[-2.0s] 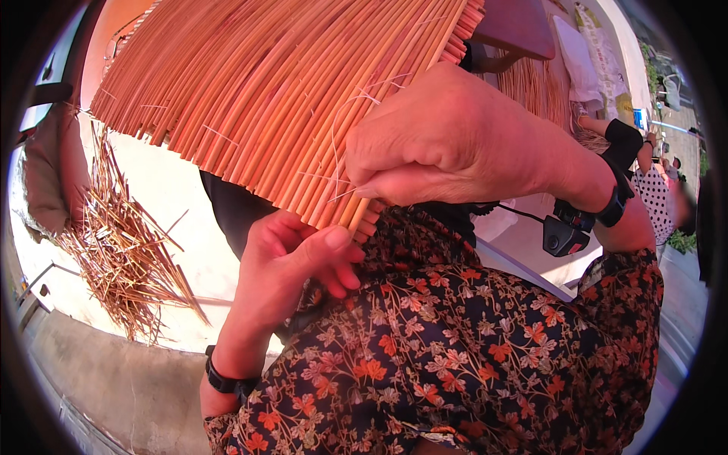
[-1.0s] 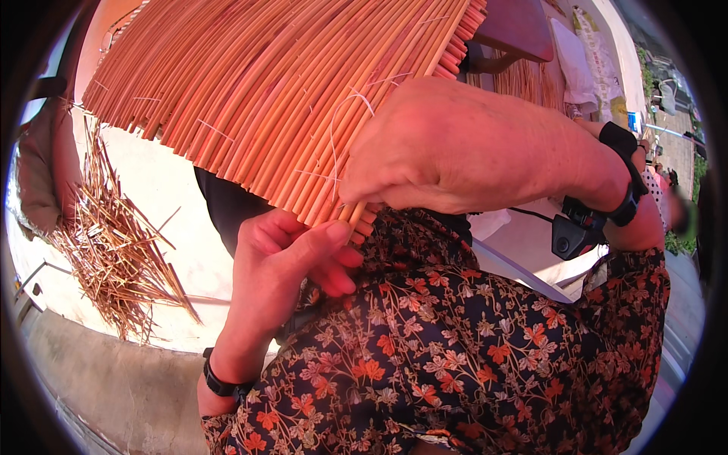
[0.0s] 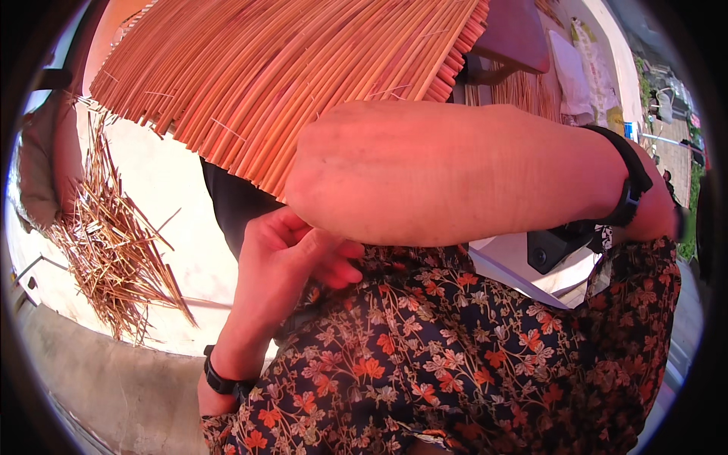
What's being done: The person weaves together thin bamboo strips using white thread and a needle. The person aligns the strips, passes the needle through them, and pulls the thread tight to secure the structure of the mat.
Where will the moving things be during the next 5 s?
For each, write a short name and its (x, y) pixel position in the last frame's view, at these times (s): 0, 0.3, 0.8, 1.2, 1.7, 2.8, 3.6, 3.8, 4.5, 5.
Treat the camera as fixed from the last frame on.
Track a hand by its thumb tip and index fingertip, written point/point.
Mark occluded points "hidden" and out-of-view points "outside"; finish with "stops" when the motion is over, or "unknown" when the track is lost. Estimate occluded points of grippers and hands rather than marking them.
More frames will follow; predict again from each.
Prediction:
bamboo strip mat: (284, 74) (282, 60) (204, 29) hidden hidden hidden hidden hidden hidden (503, 14)
left hand: (335, 230)/(339, 232) (307, 195)/(287, 184) (303, 182)/(281, 158) unknown
right hand: (351, 228)/(348, 218) (374, 193)/(357, 174) (353, 157)/(340, 156) unknown

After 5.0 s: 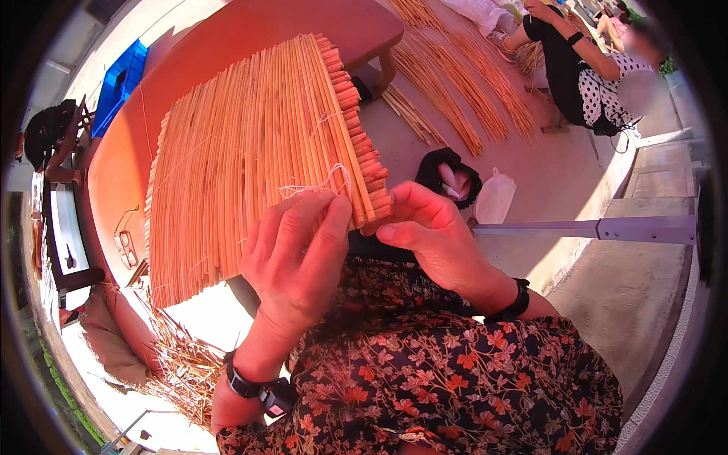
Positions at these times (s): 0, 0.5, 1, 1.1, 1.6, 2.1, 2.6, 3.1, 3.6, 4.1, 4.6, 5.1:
bamboo strip mat: (256, 154) (271, 132) (269, 134) (270, 137) (261, 142) (264, 144) (263, 143) (270, 140) (267, 143) (265, 151) (185, 106) (63, 101)
sewing needle: hidden hidden (444, 141) hidden hidden hidden hidden hidden hidden hidden (364, 169) (56, 149)
white thread: hidden (331, 178) (417, 158) (412, 156) (416, 195) (400, 182) (397, 187) (398, 190) (396, 193) (395, 207) (298, 199) (58, 105)
left hand: (329, 225)/(341, 196) (342, 211)/(349, 181) (334, 203)/(336, 188) (335, 206)/(337, 196) (340, 210)/(334, 201) (342, 227)/(344, 199) (343, 223)/(345, 194) (349, 215)/(351, 190) (354, 223)/(360, 204) (358, 229)/(367, 212) (181, 194)/(139, 155) unknown
right hand: (383, 232)/(375, 205) (373, 225)/(369, 213) (453, 149)/(444, 153) (457, 132)/(439, 131) (445, 144)/(443, 161) (396, 182)/(405, 185) (396, 191)/(405, 191) (398, 193)/(405, 193) (399, 200)/(405, 197) (403, 206)/(409, 203) (386, 160)/(390, 167) (72, 139)/(64, 120)

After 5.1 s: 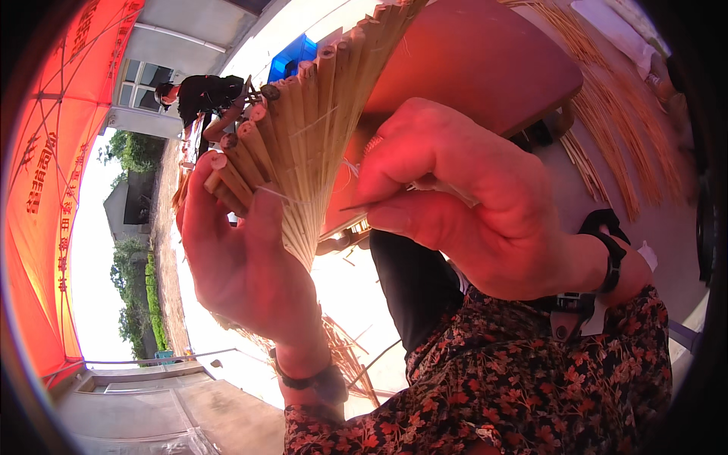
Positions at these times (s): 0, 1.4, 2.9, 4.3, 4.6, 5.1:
bamboo strip mat: (307, 131) (304, 124) (498, 201) (504, 180) stops
sewing needle: (355, 208) (261, 196) hidden hidden hidden hidden
white thread: (350, 168) (271, 213) (541, 312) hidden hidden hidden
left hand: (270, 193)/(207, 155) (261, 200)/(193, 179) (524, 297)/(539, 291) (537, 282)/(554, 276) (537, 276)/(552, 276) (531, 287)/(545, 276)
right hand: (374, 206)/(368, 191) (327, 215)/(279, 196) (538, 296)/(532, 283) (544, 281)/(548, 271) (545, 279)/(551, 276) (543, 278)/(539, 269)

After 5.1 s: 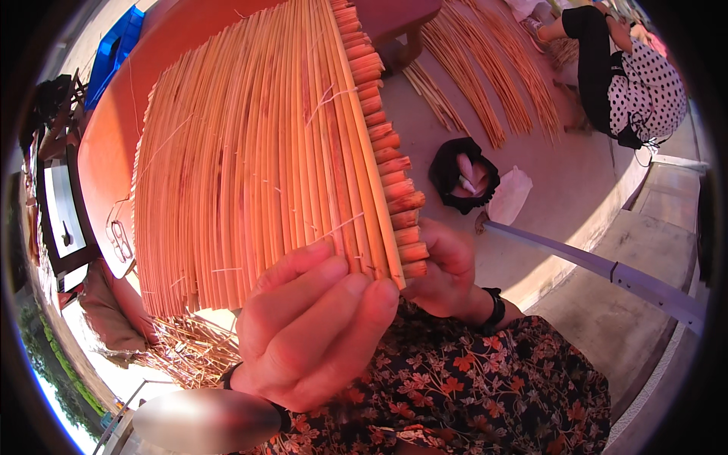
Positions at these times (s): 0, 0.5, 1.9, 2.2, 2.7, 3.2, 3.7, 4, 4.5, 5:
bamboo strip mat: (262, 154) (220, 137) (102, 132) (102, 135) (213, 127) (249, 146) (244, 164) stops
sewing needle: hidden hidden (120, 333) (76, 327) (380, 334) (504, 295) (512, 222) (440, 226) (428, 256) (346, 294)
white thread: hidden (332, 288) (83, 287) (91, 277) (354, 309) (450, 293) (402, 280) (313, 276) (346, 283) (344, 320)
left hand: (371, 293)/(388, 288) (244, 270)/(216, 282) unknown
right hand: (388, 272)/(380, 262) (374, 278)/(369, 277) (155, 338)/(105, 288) (105, 332)/(96, 315) (400, 331)/(396, 339) (508, 299)/(504, 301) (511, 237)/(499, 241) (447, 236)/(439, 236) (433, 261)/(427, 261) (380, 292)/(367, 298)

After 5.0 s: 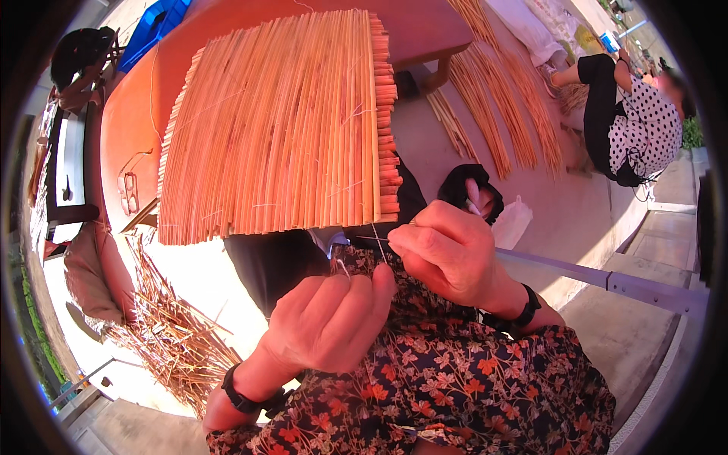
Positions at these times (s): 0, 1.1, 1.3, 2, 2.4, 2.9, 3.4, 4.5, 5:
bamboo strip mat: (282, 131) (282, 131) (282, 131) (306, 113) (303, 112) (304, 121) (282, 120) stops
sewing needle: (373, 239) (251, 224) (258, 211) (296, 146) (285, 145) (282, 150) (295, 190) (346, 245) (364, 231)
white thread: (379, 242) (384, 177) (392, 156) (417, 141) (423, 151) (416, 169) (413, 155) (368, 207) (354, 201)
left hand: (369, 280)/(374, 277) (251, 224)/(242, 226) (256, 212)/(248, 215) (280, 148)/(281, 146) (278, 146)/(276, 145) (269, 151)/(269, 152) (279, 184)/(281, 185) (374, 291)/(334, 240) (356, 236)/(350, 228)
right hand: (404, 246)/(396, 237) (417, 249)/(406, 234) (425, 260)/(418, 242) (467, 227)/(457, 218) (476, 247)/(473, 236) (479, 247)/(486, 240) (478, 221)/(475, 226) (361, 248)/(369, 245) (368, 241)/(374, 236)

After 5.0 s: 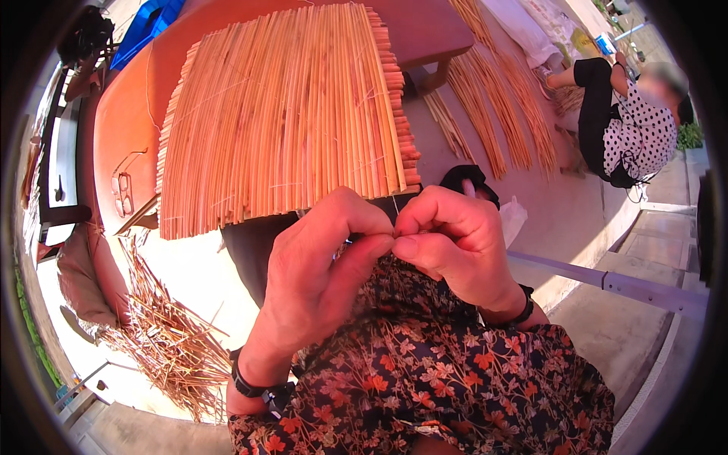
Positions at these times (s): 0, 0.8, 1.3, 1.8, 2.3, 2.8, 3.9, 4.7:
sewing needle: (394, 235) (394, 208) (392, 206) (398, 203) (398, 199) (395, 201) (397, 200) (414, 215)
white thread: (396, 207) (397, 195) (401, 194) (408, 194) (407, 192) (406, 194) (406, 195) (416, 219)
left hand: (384, 241)/(381, 233) (393, 225)/(395, 217) (382, 217)/(386, 212) (389, 220)/(394, 211) (390, 223)/(394, 212) (386, 224)/(390, 213) (393, 226)/(394, 215) (397, 229)/(396, 201)
right hand: (397, 245)/(402, 240) (409, 195)/(412, 198) (402, 203)/(417, 205) (408, 205)/(424, 204) (403, 201)/(422, 203) (403, 204)/(420, 205) (411, 201)/(417, 197) (421, 217)/(416, 221)

